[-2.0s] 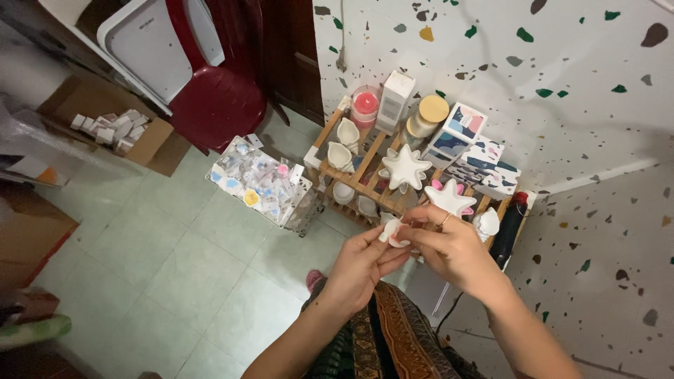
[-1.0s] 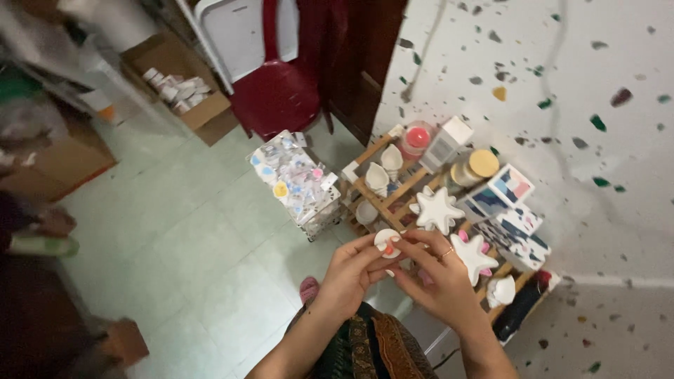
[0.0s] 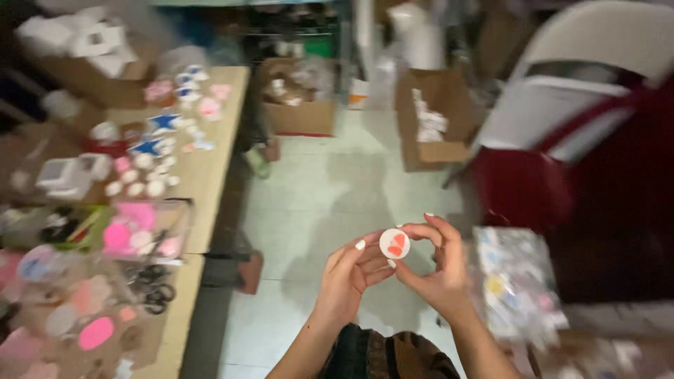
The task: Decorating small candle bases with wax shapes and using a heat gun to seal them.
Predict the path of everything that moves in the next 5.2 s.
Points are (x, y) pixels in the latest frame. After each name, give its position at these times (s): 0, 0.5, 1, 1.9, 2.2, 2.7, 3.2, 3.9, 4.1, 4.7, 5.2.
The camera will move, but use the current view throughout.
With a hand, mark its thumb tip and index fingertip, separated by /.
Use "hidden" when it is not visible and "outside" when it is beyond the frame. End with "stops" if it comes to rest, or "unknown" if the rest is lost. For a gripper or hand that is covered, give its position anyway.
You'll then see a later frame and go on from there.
tealight with orange hearts: (394, 243) (254, 177) (231, 139) (195, 130) (195, 130) hidden hidden hidden hidden hidden hidden
white beaded bowl of wax hearts: (210, 108) (210, 108) (210, 108) (210, 108) (210, 108) (211, 107) (136, 41) (148, 44) (147, 43) (151, 43) (160, 55)
left hand: (361, 245)/(385, 238) (243, 189)/(250, 181) (164, 177)/(174, 170) (190, 158)/(197, 151) (171, 154)/(181, 146) (198, 131)/(199, 133) (134, 64)/(145, 67) (127, 48)/(143, 55) (125, 48)/(144, 53) (127, 45)/(150, 54) (134, 62)/(151, 69)
right hand: (394, 263)/(428, 218) (255, 179)/(249, 163) (231, 145)/(228, 135) (182, 132)/(175, 142) (219, 118)/(215, 115) (225, 114)/(201, 104) (142, 33)/(113, 18) (130, 25)/(121, 20) (133, 20)/(125, 18) (130, 24)/(119, 21) outside/(138, 1)

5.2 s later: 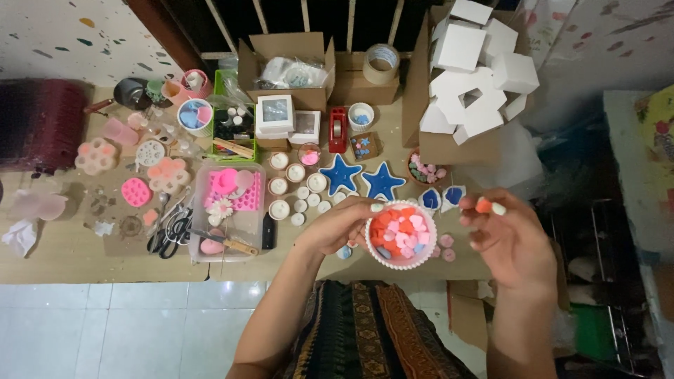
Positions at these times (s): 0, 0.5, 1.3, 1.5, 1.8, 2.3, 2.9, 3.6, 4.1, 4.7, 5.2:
white beaded bowl of wax hearts: (401, 234) (401, 232) (393, 229) (394, 229) (395, 230) (392, 228) (394, 226) (396, 231) (399, 249) (406, 244) (406, 244)
orange wax hearts: (483, 205) (481, 210) (477, 217) (467, 227) (467, 226) (467, 225) (467, 224) hidden hidden hidden hidden
left hand: (374, 207)/(387, 212) (383, 206)/(396, 216) (368, 206)/(381, 208) (370, 205)/(381, 209) (375, 205)/(383, 212) (373, 203)/(383, 214) (370, 202)/(382, 205) (375, 211)/(383, 214) (319, 237)/(321, 234) (272, 269)/(282, 270) (261, 312)/(269, 307)
right hand: (496, 207)/(483, 203) (409, 246)/(403, 231) (484, 213)/(474, 220) (482, 216)/(462, 211) (403, 247)/(394, 236) (401, 245)/(404, 240) (475, 204)/(470, 213) (420, 242)/(414, 237) (411, 253)/(412, 255) (357, 211)/(360, 201) (337, 206)/(344, 194)

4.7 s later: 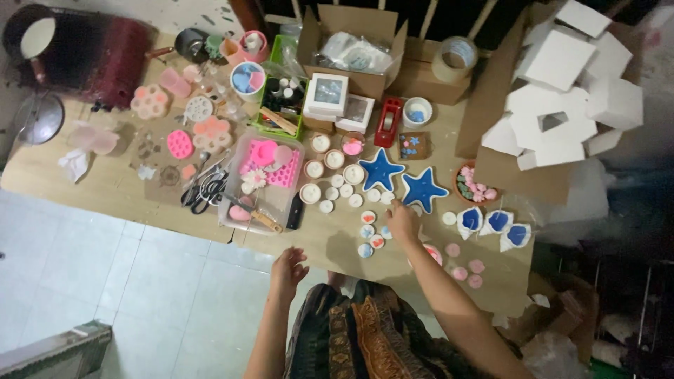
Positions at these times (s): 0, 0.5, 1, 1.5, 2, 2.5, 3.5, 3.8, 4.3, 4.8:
plain white tealight: (386, 197) (369, 193) (269, 250) outside outside outside outside outside outside outside
left hand: (291, 249)/(300, 252) (272, 287)/(280, 283) (303, 236)/(323, 225) outside outside outside outside outside outside outside
right hand: (387, 210)/(392, 201) (368, 200)/(378, 189) (332, 248)/(345, 223) outside outside outside outside outside outside outside

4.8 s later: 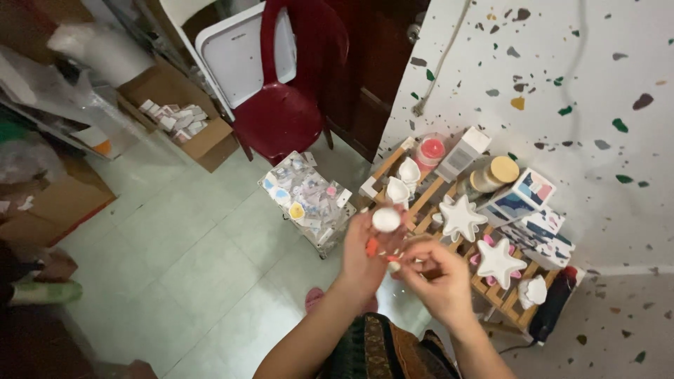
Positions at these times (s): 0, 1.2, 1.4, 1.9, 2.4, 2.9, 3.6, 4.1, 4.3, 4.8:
plain white tealight: (386, 219) hidden hidden (371, 246) (373, 245) (381, 236) (400, 229) stops
orange wax hearts: (373, 247) hidden hidden (363, 257) (363, 256) (367, 249) (377, 253) (378, 256) (374, 264) (377, 257)
left hand: (363, 213)/(390, 206) (386, 238)/(393, 244) (388, 241)/(394, 242) (366, 225)/(393, 217) (359, 224)/(387, 215) (350, 211)/(392, 206) (347, 210)/(402, 210) (357, 215)/(403, 219) (356, 217)/(402, 222) (352, 214)/(405, 218)
right hand: (400, 266)/(400, 258) (396, 237)/(392, 233) (398, 235)/(393, 234) (406, 238)/(409, 230) (389, 245)/(382, 232) (376, 264)/(374, 254) (406, 242)/(404, 222) (395, 250)/(390, 237) (386, 267)/(380, 254) (398, 264)/(394, 257)

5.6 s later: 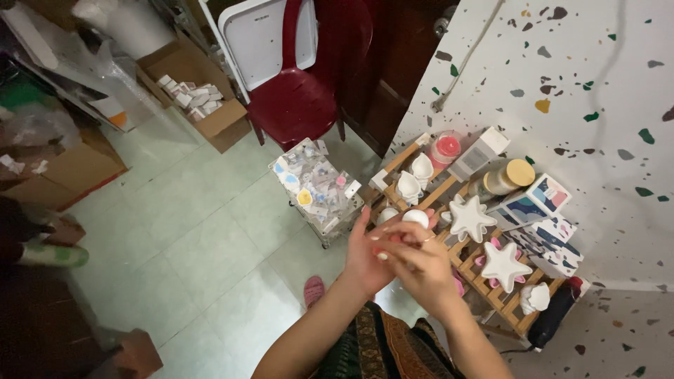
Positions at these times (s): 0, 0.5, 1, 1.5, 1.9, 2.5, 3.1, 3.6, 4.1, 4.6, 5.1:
plain white tealight: (415, 219) (415, 217) (406, 213) (407, 216) (431, 220) (471, 240) (466, 242) (456, 245) (439, 232) (417, 230) (420, 233)
orange wax hearts: (382, 252) (378, 253) (376, 249) (379, 252) (394, 257) (426, 266) (418, 271) (407, 267) (389, 258) (366, 259) (368, 260)
black heat gun with red nozzle: (554, 314) (554, 314) (554, 314) (554, 314) (554, 314) (554, 314) (558, 311) outside (625, 259) (569, 307) (562, 312)
left hand: (361, 207)/(420, 209) (361, 202)/(421, 208) (354, 204)/(411, 202) (355, 205)/(412, 204) (385, 204)/(435, 211) (426, 212)/(479, 234) (416, 212)/(471, 234) (415, 212)/(464, 236) (388, 200)/(443, 224) (365, 200)/(422, 222) (367, 198)/(427, 224)
right hand: (389, 257)/(382, 241) (402, 248)/(397, 235) (391, 253)/(391, 246) (402, 243)/(404, 248) (512, 271)/(505, 270) (516, 328)/(507, 329) (567, 347)/(550, 337) outside outside outside/(652, 333) outside/(642, 349)

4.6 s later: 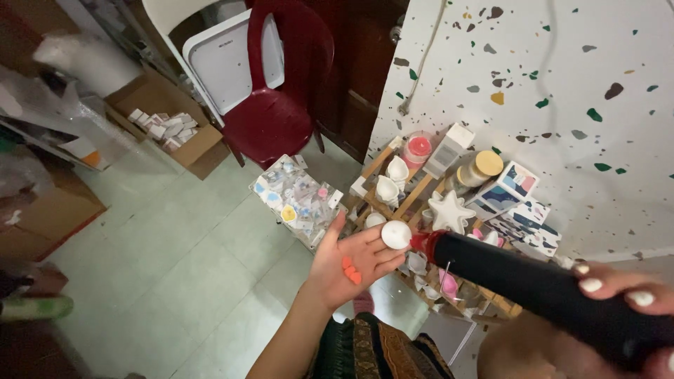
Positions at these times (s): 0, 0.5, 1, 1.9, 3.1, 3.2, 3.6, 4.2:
right hand: (664, 345)/(625, 307) (667, 350)/(619, 323) (653, 337)/(615, 321) (636, 326)/(607, 313) (638, 324)/(614, 304) (639, 322)/(614, 303) (635, 320)/(610, 302) (638, 327)/(612, 307)

